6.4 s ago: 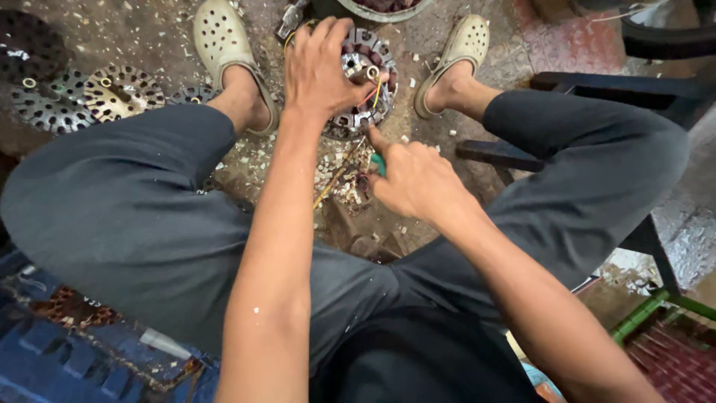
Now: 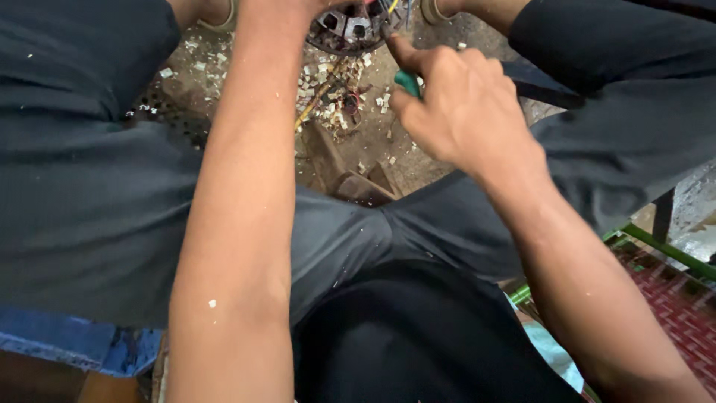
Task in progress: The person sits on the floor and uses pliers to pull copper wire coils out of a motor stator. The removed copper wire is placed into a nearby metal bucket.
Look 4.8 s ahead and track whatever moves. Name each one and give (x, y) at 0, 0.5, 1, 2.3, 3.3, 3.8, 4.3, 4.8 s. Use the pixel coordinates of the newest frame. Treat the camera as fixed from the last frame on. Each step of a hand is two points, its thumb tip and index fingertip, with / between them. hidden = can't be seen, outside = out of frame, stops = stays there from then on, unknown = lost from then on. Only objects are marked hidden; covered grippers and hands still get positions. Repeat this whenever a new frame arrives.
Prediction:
green-handled needle-nose pliers: (404, 74) (380, 83) (443, 74) (388, 46) (410, 27) (415, 56) (424, 34) (417, 10)
right hand: (395, 91)/(401, 39) (371, 119)/(376, 57) (426, 132)/(457, 44) (392, 90)/(365, 50) (424, 59)/(385, 25) (412, 100)/(379, 55) (427, 44)/(410, 44) (405, 25)/(394, 14)

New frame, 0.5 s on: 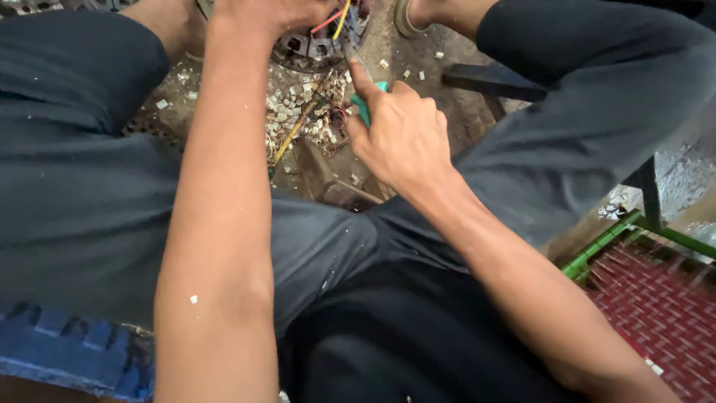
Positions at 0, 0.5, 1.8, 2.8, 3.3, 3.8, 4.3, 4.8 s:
green-handled needle-nose pliers: (362, 92) (419, 79) (366, 57) (385, 38) (391, 65) (397, 44) (389, 22) (389, 27)
right hand: (357, 125)/(358, 68) (407, 134)/(431, 51) (371, 96)/(346, 62) (399, 66)/(362, 38) (389, 105)/(358, 65) (401, 52)/(386, 53) (379, 37)/(368, 27) (384, 43)/(378, 36)

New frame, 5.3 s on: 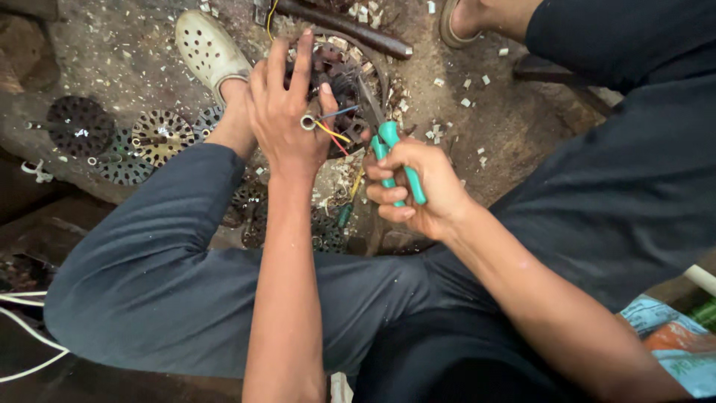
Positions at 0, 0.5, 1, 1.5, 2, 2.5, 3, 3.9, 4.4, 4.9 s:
green-handled needle-nose pliers: (383, 137) (372, 110) (430, 176) (451, 116) (372, 132) (358, 125) (370, 121) (358, 94) (362, 94) (357, 87)
motor stator with copper coils and colored leads: (319, 98) (321, 91) (319, 90) (326, 118) (330, 108) (333, 103) (333, 101) (330, 99) (332, 105) (326, 103)
left hand: (323, 88)/(302, 32) (326, 87)/(304, 35) (323, 81)/(295, 31) (362, 95)/(273, 65) (341, 107)/(290, 59) (351, 109)/(293, 64) (349, 101)/(290, 66) (336, 111)/(297, 65) (317, 103)/(298, 65) (321, 107)/(303, 69)
right hand: (389, 165)/(370, 144) (374, 117)/(365, 112) (425, 214)/(407, 166) (445, 167)/(472, 51) (381, 159)/(354, 84) (363, 160)/(340, 78) (381, 163)/(355, 90) (360, 136)/(340, 76) (361, 148)/(360, 100) (366, 134)/(346, 71)

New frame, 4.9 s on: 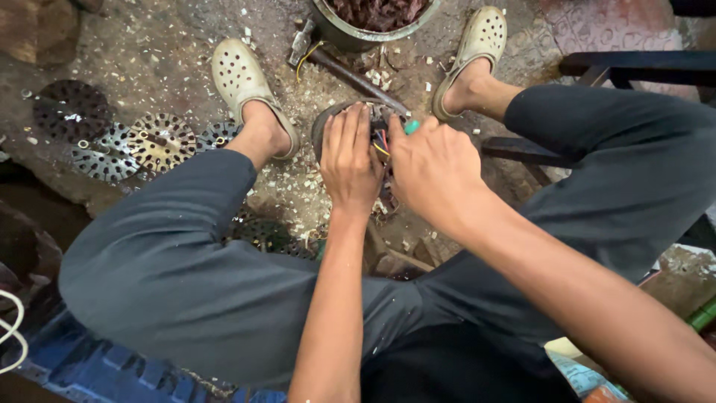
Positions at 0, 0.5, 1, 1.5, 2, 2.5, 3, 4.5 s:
green-handled needle-nose pliers: (407, 128) (458, 157) (591, 100) (440, 133) (517, 171) (486, 192) (443, 200) (372, 168)
motor stator with copper coils and colored leads: (369, 139) (381, 146) (388, 146) (389, 149) (391, 149) (394, 154) (379, 150) (379, 150)
left hand: (365, 140)/(361, 108) (366, 133)/(358, 100) (363, 135)/(358, 100) (356, 137)/(340, 101) (384, 156)/(382, 135) (391, 158)/(389, 145) (368, 151)/(306, 137) (354, 147)/(324, 124)
right hand: (408, 164)/(400, 115) (461, 204)/(507, 101) (545, 152)/(604, 72) (455, 155)/(454, 107) (515, 214)/(483, 172) (485, 235)/(468, 196) (458, 237)/(441, 169) (386, 194)/(362, 143)

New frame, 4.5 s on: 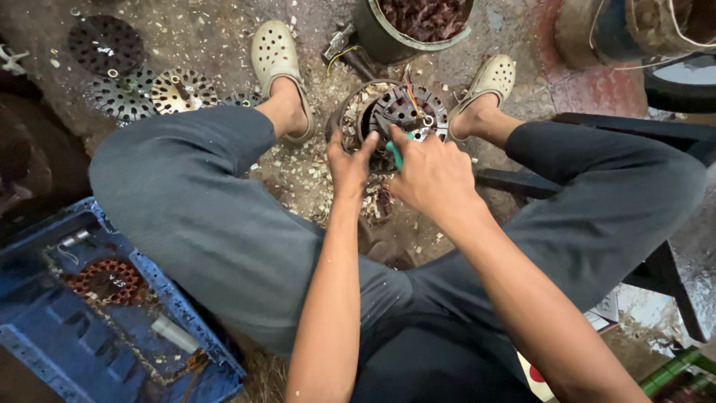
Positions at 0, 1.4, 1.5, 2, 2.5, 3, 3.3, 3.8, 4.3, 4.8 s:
green-handled needle-nose pliers: (395, 147) (403, 136) (407, 145) (411, 141) (433, 111) (478, 49) (526, 139) (526, 149) (498, 158) (448, 199)
motor stator with copper coils and colored leads: (409, 119) (409, 119) (409, 119) (409, 119) (409, 119) (409, 119) (430, 119) (430, 138) (410, 130) (392, 129)
left hand: (375, 135)/(349, 113) (371, 132)/(349, 115) (372, 132)/(350, 112) (372, 131)/(351, 111) (358, 128)/(345, 112) (363, 129)/(337, 107) (395, 138)/(391, 96) (434, 134)/(433, 118) (417, 131)/(414, 115) (362, 74)/(347, 64)
right hand: (403, 173)/(392, 122) (408, 169)/(394, 126) (409, 185)/(392, 132) (417, 176)/(395, 125) (370, 129)/(375, 120) (495, 109)/(482, 10) (500, 160)/(518, 112) (503, 172)/(523, 131) (496, 193)/(484, 158) (468, 223)/(446, 186)

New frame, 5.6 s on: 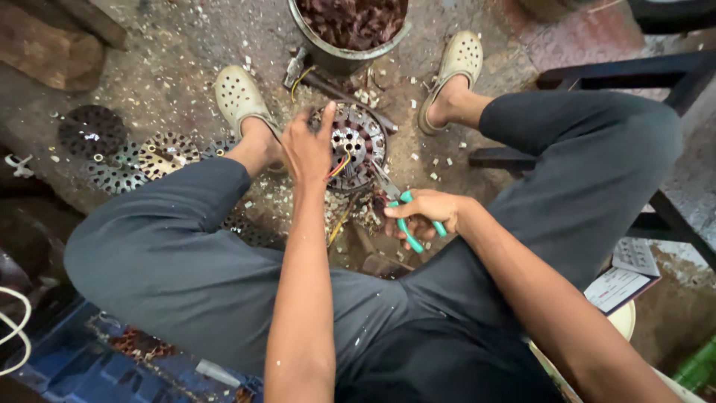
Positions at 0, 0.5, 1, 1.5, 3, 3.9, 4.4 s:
green-handled needle-nose pliers: (399, 203) (402, 192) (408, 191) (397, 209) (426, 209) (431, 64) (403, 27)
small bundle of copper wire: (370, 160) (371, 162) (373, 159) (373, 173) (408, 160) (394, 42) (369, 24)
left hand: (331, 105)/(312, 107) (329, 103)/(308, 105) (329, 104)/(310, 106) (335, 105)/(312, 107) (322, 98)/(307, 100) (319, 95)/(300, 101) (317, 95)/(298, 100)
right hand: (387, 211)/(391, 232) (386, 203)/(405, 204) (395, 204)/(416, 197) (391, 225)/(390, 219) (426, 217)/(410, 228) (429, 95)/(430, 45) (413, 33)/(414, 30)

